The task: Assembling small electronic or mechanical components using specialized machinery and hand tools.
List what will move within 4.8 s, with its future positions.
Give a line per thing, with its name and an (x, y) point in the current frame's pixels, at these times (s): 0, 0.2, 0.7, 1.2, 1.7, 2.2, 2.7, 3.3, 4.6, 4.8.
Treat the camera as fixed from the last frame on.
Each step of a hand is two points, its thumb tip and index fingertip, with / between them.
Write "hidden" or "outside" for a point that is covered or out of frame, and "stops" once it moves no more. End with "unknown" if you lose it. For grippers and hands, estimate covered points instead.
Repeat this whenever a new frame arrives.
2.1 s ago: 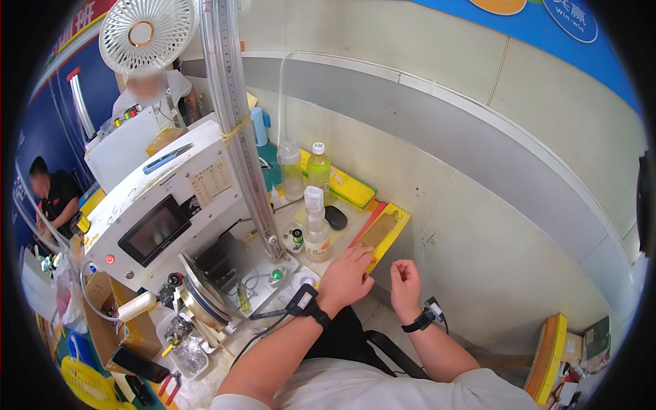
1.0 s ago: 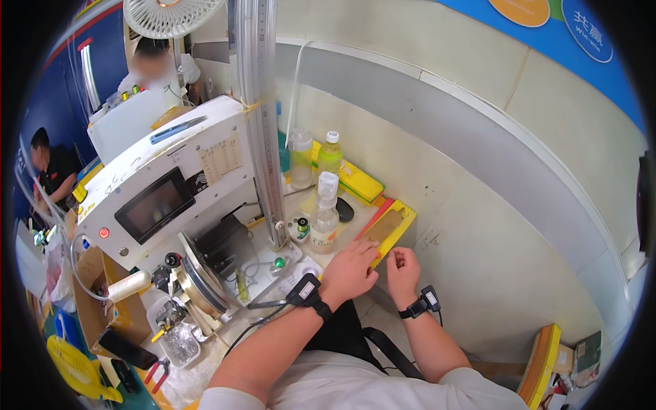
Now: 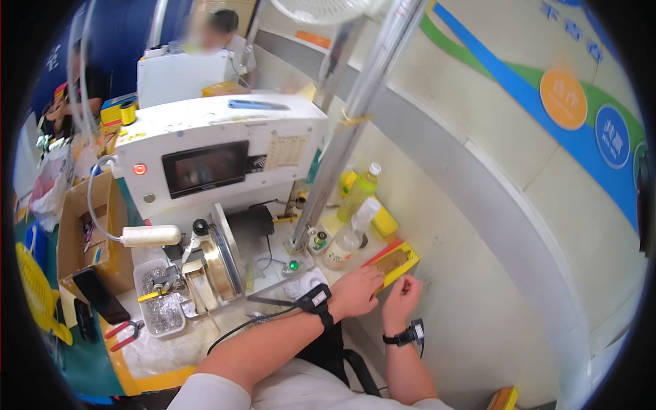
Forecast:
thin fishing line: hidden (426, 246) (449, 32) outside (391, 191) (263, 328) (257, 333) (426, 7) (308, 237) (302, 237)
left hand: (375, 295)/(379, 282) (374, 296)/(379, 283) (291, 355)/(302, 339) (255, 364)/(261, 354) (261, 366)/(265, 357) (250, 344)/(256, 322) (243, 326)/(250, 323) (248, 344)/(251, 346) (245, 368)/(244, 350) (232, 358)/(227, 333)
right hand: (402, 279)/(402, 279) (426, 248)/(423, 249) (452, 40)/(447, 39) (441, 1)/(438, 0) (394, 194)/(389, 200) (277, 331)/(277, 341) (262, 347)/(260, 348) (441, 15)/(427, 10) (308, 239)/(309, 239) (300, 239)/(301, 240)

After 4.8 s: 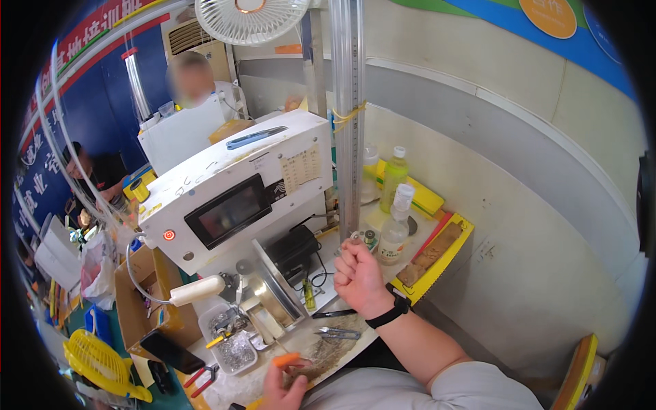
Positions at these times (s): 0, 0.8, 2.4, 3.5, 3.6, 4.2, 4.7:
thin fishing line: (348, 242) hidden (264, 385) (257, 368) (255, 366) (246, 352) (247, 350)
left hand: (307, 377)/(298, 355) (279, 297)/(292, 301) (248, 354)/(243, 354) stops
right hand: (347, 245)/(348, 245) (285, 289)/(279, 289) (266, 390)/(268, 386) (261, 377)/(262, 375) (259, 372)/(259, 369) (248, 357)/(248, 351) (251, 356)/(249, 346)

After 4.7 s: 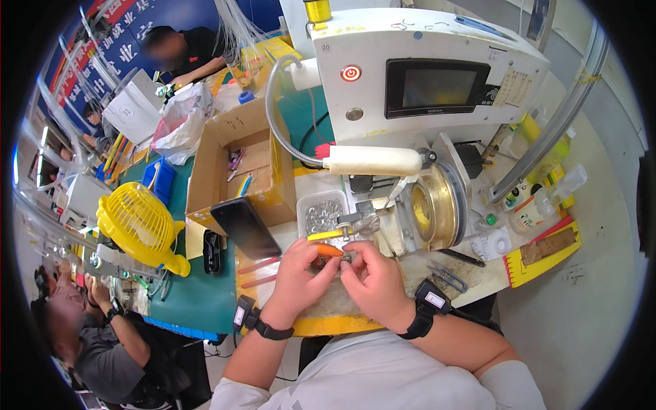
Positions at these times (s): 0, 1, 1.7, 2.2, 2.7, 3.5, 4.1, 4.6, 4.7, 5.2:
thin fishing line: (343, 256) (341, 255) (344, 256) (338, 256) (338, 258) (336, 262) (340, 268) (334, 271) (337, 273) (402, 312)
left hand: (337, 262)/(336, 255) (324, 261)/(329, 253) (245, 224)/(237, 196) (321, 271)/(322, 256) (324, 263)/(323, 257) (333, 270)/(327, 265) (339, 278)/(334, 268) (319, 271)/(317, 270) (325, 278)/(324, 277) (334, 266)/(331, 256)
right hand: (345, 265)/(348, 252) (346, 262)/(350, 260) (346, 262)/(350, 261) (345, 262)/(348, 260) (346, 264)/(349, 262) (342, 268)/(347, 264) (341, 267)/(346, 263) (340, 268)/(344, 247) (341, 267)/(345, 250) (411, 325)/(410, 305)

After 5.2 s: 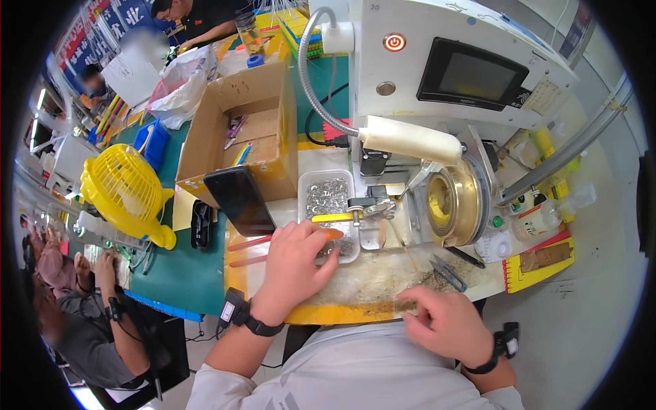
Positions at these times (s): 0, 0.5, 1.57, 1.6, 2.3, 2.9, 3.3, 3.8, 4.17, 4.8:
thin fishing line: (401, 306) (347, 331) (342, 248) (343, 246) (343, 239) (342, 240) (344, 242) (361, 282) (386, 273) (388, 250)
small metal fishing hook: hidden hidden (334, 235) (334, 235) (344, 238) (343, 241) (346, 242) hidden hidden hidden
left hand: (334, 252)/(331, 240) (337, 248)/(335, 240) (330, 240)/(319, 239) (330, 240)/(318, 239) (334, 246)/(328, 240) (337, 247)/(328, 244) (339, 249)/(328, 247) (341, 277)/(339, 271) (376, 281)/(374, 271) (378, 258)/(375, 251)
right hand: (410, 322)/(410, 301) (358, 341)/(352, 325) (341, 253)/(346, 247) (342, 252)/(347, 246) (345, 247)/(348, 241) (345, 248)/(348, 241) (345, 249)/(349, 244) (378, 287)/(381, 281) (388, 288)/(395, 268) (387, 259)/(392, 251)

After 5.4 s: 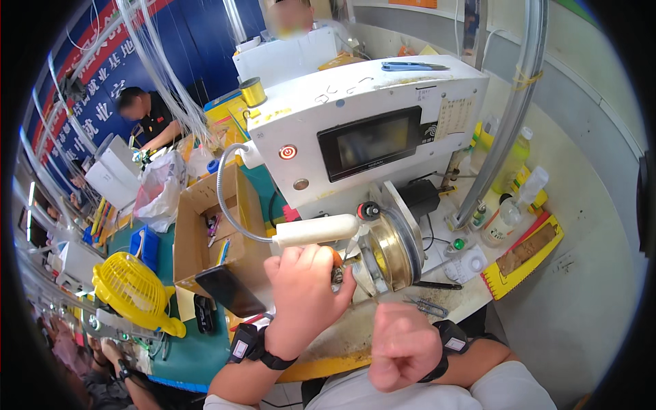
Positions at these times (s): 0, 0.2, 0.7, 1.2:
thin fishing line: (357, 297) (350, 304) (348, 279) (347, 282)
right hand: (364, 353)/(370, 354) (350, 348)/(357, 344) (352, 292)/(355, 286) (350, 303)/(355, 297)

